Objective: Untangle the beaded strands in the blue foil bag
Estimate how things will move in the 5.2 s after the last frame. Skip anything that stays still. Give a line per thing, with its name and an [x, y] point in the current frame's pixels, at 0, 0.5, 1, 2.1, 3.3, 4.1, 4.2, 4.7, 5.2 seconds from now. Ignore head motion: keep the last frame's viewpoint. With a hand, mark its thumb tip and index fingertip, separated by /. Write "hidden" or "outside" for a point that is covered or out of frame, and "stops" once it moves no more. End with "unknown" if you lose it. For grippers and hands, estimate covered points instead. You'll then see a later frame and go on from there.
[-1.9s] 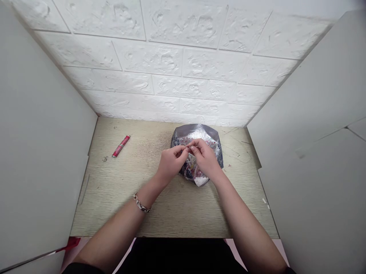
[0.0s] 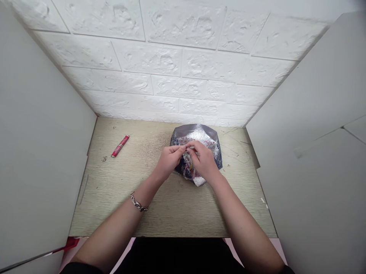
left hand: [187, 146]/[180, 158] [188, 148]/[191, 155] [188, 150]/[187, 159] [190, 148]/[189, 159] [191, 147]/[185, 157] [191, 149]/[190, 155] [191, 149]/[191, 155] [190, 149]/[191, 155] [190, 149]/[188, 157]
right hand: [189, 149]/[185, 149] [192, 146]/[189, 145] [189, 147]/[188, 147] [190, 148]/[187, 148] [190, 150]/[188, 152] [193, 145]/[190, 143] [192, 145]/[189, 143] stops

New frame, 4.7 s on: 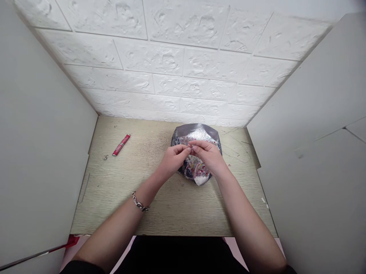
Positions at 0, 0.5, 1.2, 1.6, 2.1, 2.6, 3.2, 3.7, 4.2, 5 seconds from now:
left hand: [192, 148]/[192, 155] [192, 148]/[189, 156] [190, 149]/[191, 155] [191, 149]/[190, 156] [192, 147]/[188, 156] [191, 146]/[187, 157] [183, 148]/[186, 151] [187, 147]/[187, 146] [190, 147]/[189, 152] [193, 151]/[191, 155]
right hand: [192, 147]/[189, 144] [191, 148]/[188, 144] [190, 150]/[187, 148] [191, 150]/[187, 148] [191, 150]/[189, 150] [189, 151]/[187, 152] [204, 140]/[200, 143] [207, 142]/[203, 143] [208, 142]/[204, 139] [202, 135]/[202, 142]

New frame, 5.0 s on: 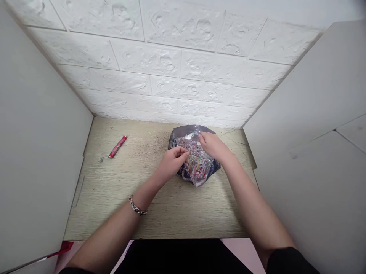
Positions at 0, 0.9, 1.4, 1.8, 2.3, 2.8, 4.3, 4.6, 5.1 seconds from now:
right hand: [199, 137]/[200, 144] [192, 155]/[191, 151] [195, 154]/[189, 152] [194, 155]/[187, 153] [194, 154]/[187, 153] [192, 155]/[185, 154] [191, 155]/[190, 158] [190, 156]/[188, 161] [195, 153]/[192, 155]

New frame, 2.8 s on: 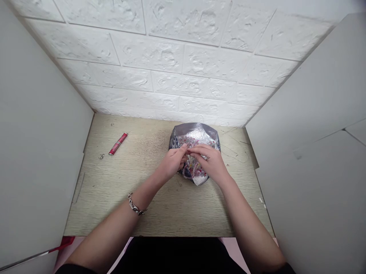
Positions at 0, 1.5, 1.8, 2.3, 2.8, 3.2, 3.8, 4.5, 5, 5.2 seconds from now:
left hand: [190, 144]/[184, 159] [191, 150]/[189, 158] [191, 148]/[185, 159] [195, 150]/[191, 162] [191, 148]/[189, 157] [190, 149]/[190, 157] [189, 147]/[189, 157] [183, 145]/[184, 148] [184, 146]/[186, 149] [186, 147]/[186, 152]
right hand: [193, 153]/[186, 152] [192, 153]/[191, 156] [191, 155]/[189, 159] [196, 151]/[193, 154] [211, 155]/[209, 152] [212, 152]/[206, 149] [208, 151]/[205, 149] [206, 151]/[206, 152] [208, 150]/[207, 151] [208, 145]/[207, 147]

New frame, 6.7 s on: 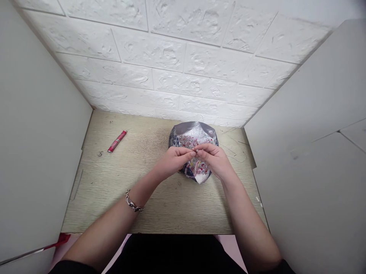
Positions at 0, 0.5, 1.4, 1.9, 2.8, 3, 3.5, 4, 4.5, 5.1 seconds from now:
left hand: [196, 153]/[193, 164] [195, 153]/[195, 164] [195, 154]/[196, 162] [196, 153]/[194, 162] [195, 151]/[187, 163] [194, 150]/[186, 163] [190, 151]/[187, 158] [196, 152]/[196, 162] [194, 151]/[197, 157] [193, 149]/[195, 156]
right hand: [197, 152]/[195, 150] [197, 153]/[195, 150] [198, 152]/[195, 150] [196, 153]/[194, 150] [192, 155]/[191, 152] [192, 155]/[192, 154] [195, 152]/[192, 157] [202, 147]/[199, 147] [216, 142]/[213, 141] [212, 153]/[208, 150]

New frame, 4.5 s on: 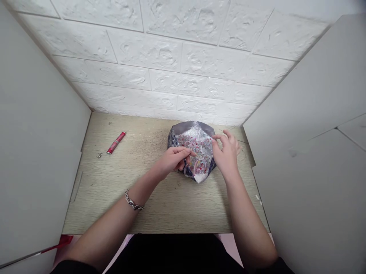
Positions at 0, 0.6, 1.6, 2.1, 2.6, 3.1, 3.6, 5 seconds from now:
left hand: [192, 151]/[195, 157] [191, 149]/[194, 156] [191, 149]/[195, 155] [191, 149]/[195, 155] [192, 149]/[195, 155] [191, 148]/[194, 154] [187, 146]/[190, 153] [185, 150]/[186, 155]
right hand: [214, 141]/[211, 140] [211, 152]/[207, 149] [211, 151]/[208, 149] [210, 149]/[206, 146] [208, 149]/[203, 144] [204, 148]/[203, 148] [204, 149]/[202, 150] [210, 149]/[206, 151]

